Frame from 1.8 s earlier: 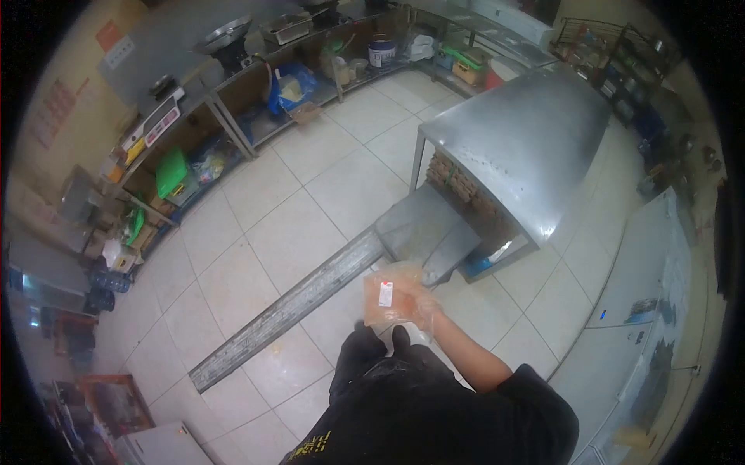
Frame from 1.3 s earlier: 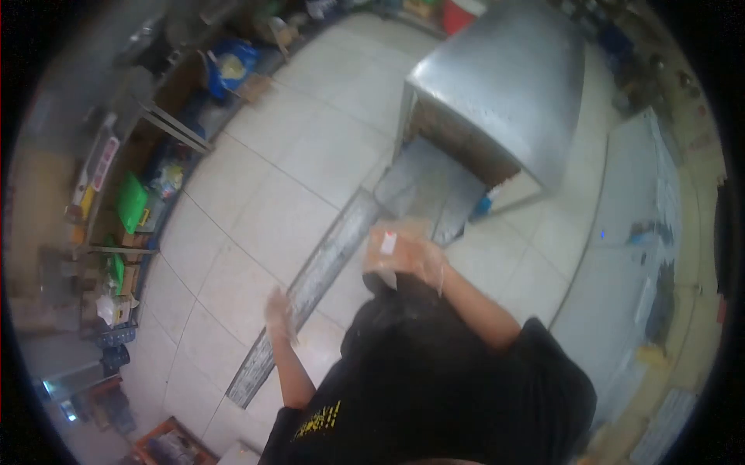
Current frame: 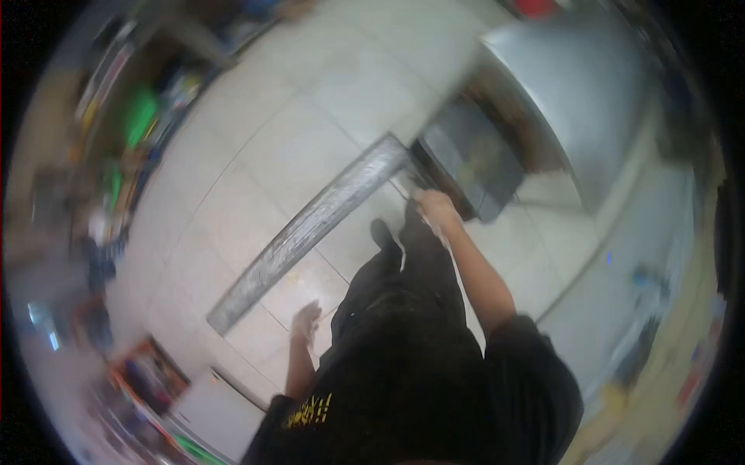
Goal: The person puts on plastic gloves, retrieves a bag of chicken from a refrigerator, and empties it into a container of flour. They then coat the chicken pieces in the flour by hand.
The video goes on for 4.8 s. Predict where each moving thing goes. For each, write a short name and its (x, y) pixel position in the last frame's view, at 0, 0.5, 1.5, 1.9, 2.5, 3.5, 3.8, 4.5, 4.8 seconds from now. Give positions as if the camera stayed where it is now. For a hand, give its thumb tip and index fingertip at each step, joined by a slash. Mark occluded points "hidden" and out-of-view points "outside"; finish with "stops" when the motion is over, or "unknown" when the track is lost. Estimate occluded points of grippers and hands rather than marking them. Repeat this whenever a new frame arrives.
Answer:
left hand: (314, 306)/(316, 303) (351, 301)/(336, 287) (164, 168)/(177, 161) (218, 2)/outside outside outside outside outside outside
right hand: (416, 197)/(419, 202) (322, 221)/(293, 220) (186, 163)/(176, 163) (235, 11)/(245, 1) outside outside outside outside outside

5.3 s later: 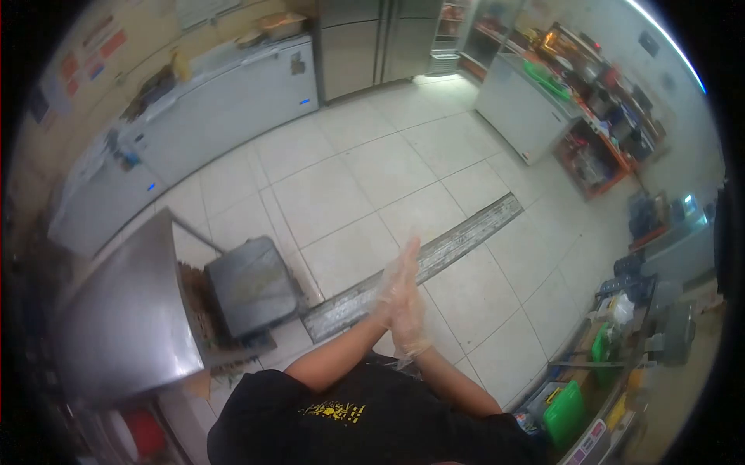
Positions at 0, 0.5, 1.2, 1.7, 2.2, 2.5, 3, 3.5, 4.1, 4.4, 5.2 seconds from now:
clear plastic bag of raw chicken: hidden hidden hidden hidden (452, 31) (452, 31) (452, 31) (455, 29) (458, 28) (460, 27) (462, 11)
left hand: (421, 275)/(417, 248) (450, 123)/(452, 122) (454, 32)/(457, 39) (461, 31)/(461, 36) (432, 70)/(428, 75) (445, 45)/(442, 49) (473, 21)/(472, 22) (461, 30)/(458, 34) (460, 34)/(459, 39) (460, 34)/(458, 38) (465, 16)/(461, 16)
right hand: (400, 287)/(405, 266) (444, 134)/(452, 122) (464, 54)/(464, 56) (483, 45)/(483, 49) (484, 35)/(484, 39) (482, 26)/(477, 32) (475, 22)/(467, 26) (451, 26)/(455, 26) (454, 32)/(459, 32) (462, 28)/(466, 29) (464, 9)/(461, 9)

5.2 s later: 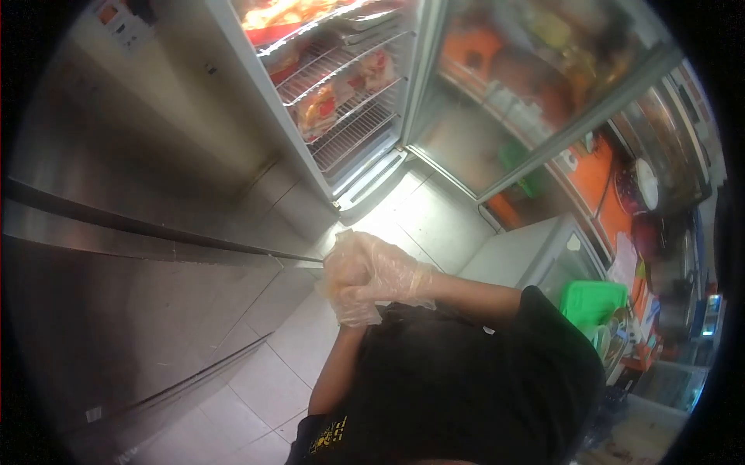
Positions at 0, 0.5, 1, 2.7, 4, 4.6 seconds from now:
clear plastic bag of raw chicken: (347, 270) (372, 263) (354, 300) outside outside (105, 451)
glass refrigerator door: (530, 87) (530, 87) (536, 47) hidden hidden hidden
left hand: (373, 265)/(354, 253) (336, 259)/(339, 252) (320, 303)/(331, 305) outside outside/(118, 463) (109, 457)/(104, 451)
right hand: (348, 289)/(343, 239) (541, 180)/(529, 171) (579, 103)/(581, 104) (241, 399)/(245, 395) (120, 462)/(120, 461) (107, 451)/(106, 447)

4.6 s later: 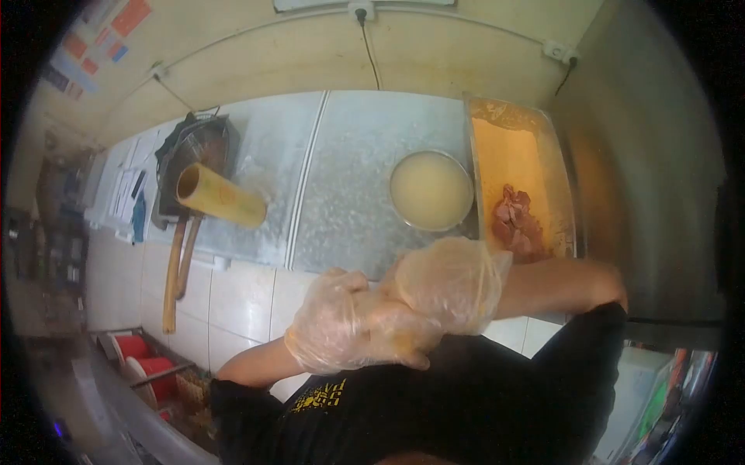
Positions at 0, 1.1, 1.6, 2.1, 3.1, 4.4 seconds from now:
clear plastic bag of raw chicken: (390, 320) (345, 250) (352, 277) (381, 185) (576, 165) (548, 172)
left hand: (408, 361)/(408, 325) (353, 291)/(356, 273) (311, 305)/(312, 300) (363, 200)/(404, 224) (552, 136)/(564, 139) (537, 157)/(543, 158)
right hand: (406, 326)/(392, 300) (350, 268)/(342, 230) (393, 296)/(381, 279) (377, 111)/(373, 131) (587, 205)/(602, 188) (556, 209)/(563, 183)

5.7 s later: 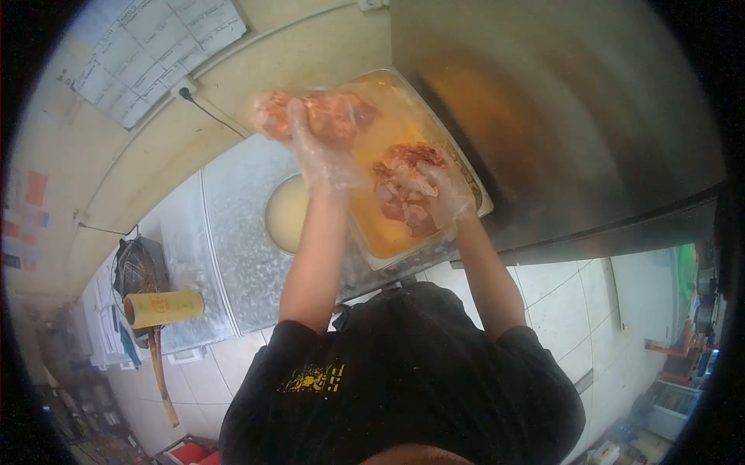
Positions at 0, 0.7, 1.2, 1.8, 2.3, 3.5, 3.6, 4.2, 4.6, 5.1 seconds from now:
clear plastic bag of raw chicken: (326, 116) (312, 120) (346, 127) (352, 133) (347, 114) (309, 103) (312, 109) (359, 140) (358, 135) (358, 129)
left hand: (290, 104)/(304, 100) (286, 110)/(303, 103) (311, 120)/(336, 115) (339, 125)/(332, 116) (348, 97)/(302, 98) (300, 86)/(279, 83) (295, 97)/(288, 91) (329, 137)/(339, 126) (339, 128)/(340, 120) (337, 103)/(331, 106)
right hand: (418, 166)/(417, 144) (413, 154)/(415, 151) (424, 133)/(405, 117) (367, 163)/(383, 117) (405, 182)/(401, 149) (421, 164)/(410, 148) (415, 173)/(405, 160) (372, 170)/(374, 150) (369, 178)/(372, 155) (406, 171)/(395, 155)

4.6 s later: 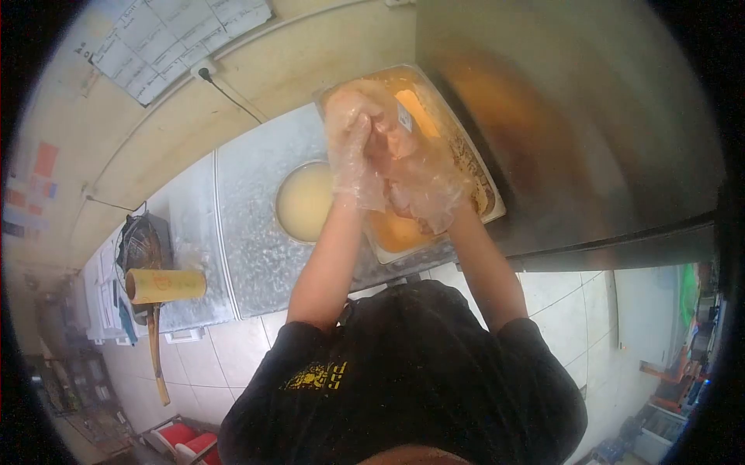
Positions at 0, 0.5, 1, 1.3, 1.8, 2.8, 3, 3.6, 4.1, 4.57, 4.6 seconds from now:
clear plastic bag of raw chicken: (378, 126) (379, 120) (366, 72) (364, 89) (383, 101) (347, 77) (357, 97) (402, 191) (469, 428) outside outside
left hand: (361, 116)/(363, 108) (361, 92)/(354, 94) (356, 40)/(329, 39) (331, 58)/(336, 60) (364, 69)/(369, 71) (310, 47)/(312, 44) (307, 67)/(326, 65) (386, 203)/(386, 172) (472, 425)/(485, 415) outside outside
right hand: (385, 170)/(390, 148) (423, 166)/(413, 150) (434, 159)/(435, 156) (443, 151)/(445, 139) (412, 147)/(410, 134) (423, 154)/(429, 146) (429, 156)/(437, 135) (414, 194)/(426, 176) (445, 449)/(460, 439) outside outside

